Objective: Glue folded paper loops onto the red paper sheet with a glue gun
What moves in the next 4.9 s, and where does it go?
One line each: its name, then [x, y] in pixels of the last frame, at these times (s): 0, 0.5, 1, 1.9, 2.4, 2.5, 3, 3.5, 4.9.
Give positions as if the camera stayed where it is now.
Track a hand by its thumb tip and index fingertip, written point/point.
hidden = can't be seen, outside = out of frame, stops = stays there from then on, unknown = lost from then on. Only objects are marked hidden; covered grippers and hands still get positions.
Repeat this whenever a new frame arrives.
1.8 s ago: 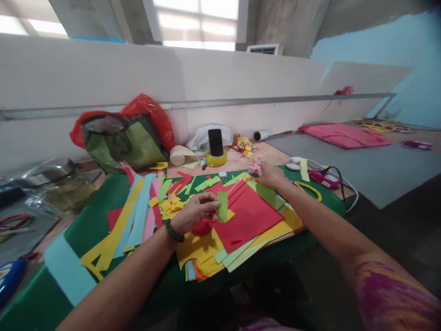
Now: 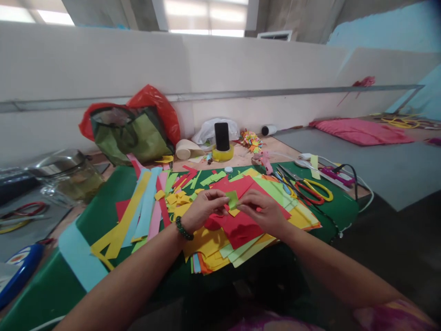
green paper strip: [232, 199] [235, 204] [235, 208] [233, 206] hidden hidden hidden hidden hidden
left hand: [234, 200]/[226, 202] [238, 206]/[231, 207] [237, 210]/[233, 212] [238, 212]/[234, 206] [180, 181]/[180, 184] [177, 185]/[175, 189] [178, 170]/[177, 181] [201, 171]/[205, 184] [231, 220]/[232, 219]
right hand: [237, 205]/[237, 211] [234, 202]/[244, 205] [235, 205]/[245, 201] [235, 205]/[241, 200] [241, 201]/[240, 202] [235, 197]/[233, 201] [210, 181]/[213, 175] [214, 169]/[214, 170] unknown

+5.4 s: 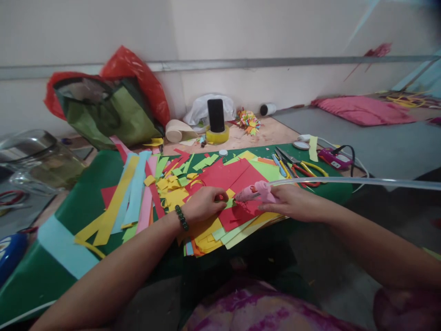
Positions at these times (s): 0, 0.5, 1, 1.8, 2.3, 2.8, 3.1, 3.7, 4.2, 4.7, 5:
pink glue gun: [257, 192] [256, 192] [256, 192] [268, 137] [255, 143] stops
green paper strip: [229, 203] [229, 203] [229, 203] [224, 193] [216, 177] [218, 175] [219, 177] [224, 180] stops
left hand: [224, 204]/[228, 204] [223, 204]/[227, 204] [223, 204]/[227, 203] [226, 195]/[220, 196] [216, 177]/[210, 180] [220, 178]/[213, 178] [221, 179]/[214, 180] [223, 184]/[222, 187] [223, 185]/[223, 188] [226, 187]/[224, 190] [227, 185]/[221, 184]
right hand: [255, 205]/[274, 208] [255, 206]/[277, 208] [255, 206]/[280, 207] [259, 144]/[267, 155] [247, 147]/[255, 154] [235, 178]/[230, 172] [226, 186]/[223, 190] [224, 177]/[231, 183] [224, 177]/[231, 183] [224, 178]/[232, 176] [223, 182]/[230, 180]

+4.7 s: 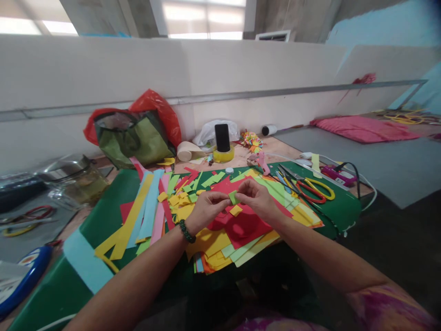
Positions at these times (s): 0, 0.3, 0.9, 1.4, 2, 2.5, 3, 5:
pink glue gun: [260, 160] [260, 160] [260, 160] [260, 160] [260, 160] [260, 160] [260, 160] [265, 203]
green paper strip: [233, 198] [231, 198] [231, 202] [233, 204] [179, 190] hidden hidden hidden
left hand: [234, 202]/[232, 206] [235, 200]/[229, 200] [232, 202]/[228, 204] [235, 207]/[230, 205] [173, 190]/[180, 188] [173, 164]/[178, 173] [181, 168]/[181, 178] [228, 220]/[221, 224]
right hand: [233, 195]/[240, 192] [232, 198]/[238, 196] [231, 203]/[236, 197] [231, 206]/[239, 202] [242, 211]/[246, 213] [216, 181]/[216, 187] [213, 184]/[214, 178] [261, 218]/[263, 215]

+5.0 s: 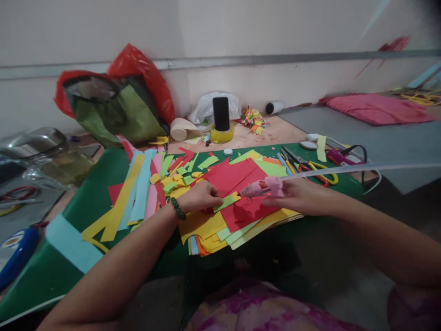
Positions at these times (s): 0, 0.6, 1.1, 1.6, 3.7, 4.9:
pink glue gun: [265, 188] [281, 183] [266, 205] [263, 203] hidden [270, 143]
green paper strip: [225, 202] [229, 214] [227, 217] [227, 217] [222, 219] [230, 189]
left hand: [224, 204]/[217, 208] [230, 211]/[221, 212] [226, 218]/[221, 220] [225, 218]/[221, 220] [226, 223]/[214, 218] [234, 195]/[221, 194]
right hand: [260, 202]/[262, 199] [271, 199]/[258, 191] [259, 219]/[276, 223] [257, 218]/[285, 222] unknown

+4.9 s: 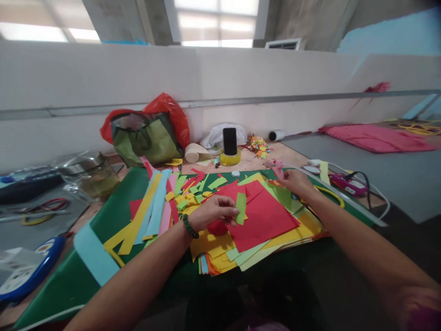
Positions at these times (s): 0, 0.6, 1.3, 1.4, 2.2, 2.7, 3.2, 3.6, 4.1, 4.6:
left hand: [245, 213]/[233, 212] [243, 208]/[233, 209] [245, 211]/[236, 212] [246, 212]/[237, 213] [245, 206]/[238, 211] [246, 210]/[245, 211] [245, 212]/[246, 215] [247, 212]/[247, 215] [251, 211]/[241, 211] [247, 213]/[241, 214]
right hand: [275, 180]/[283, 184] [277, 180]/[286, 186] [248, 189]/[252, 185] [244, 188]/[251, 183] [251, 216]/[245, 219] [249, 206]/[253, 209] [249, 204]/[254, 208] [248, 204]/[253, 207] [248, 204]/[256, 200] [244, 208]/[250, 198]

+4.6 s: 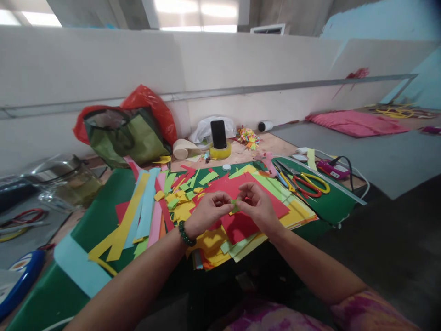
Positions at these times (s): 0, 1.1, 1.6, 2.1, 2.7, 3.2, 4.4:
green paper strip: [234, 206] [162, 176] hidden hidden hidden hidden hidden
left hand: [237, 207]/[231, 207] [162, 177]/[167, 173] [172, 196]/[173, 197] [174, 167]/[182, 166] outside [262, 266]/[270, 268] [185, 167]/[182, 169]
right hand: [234, 201]/[239, 191] [307, 270]/[301, 263] unknown

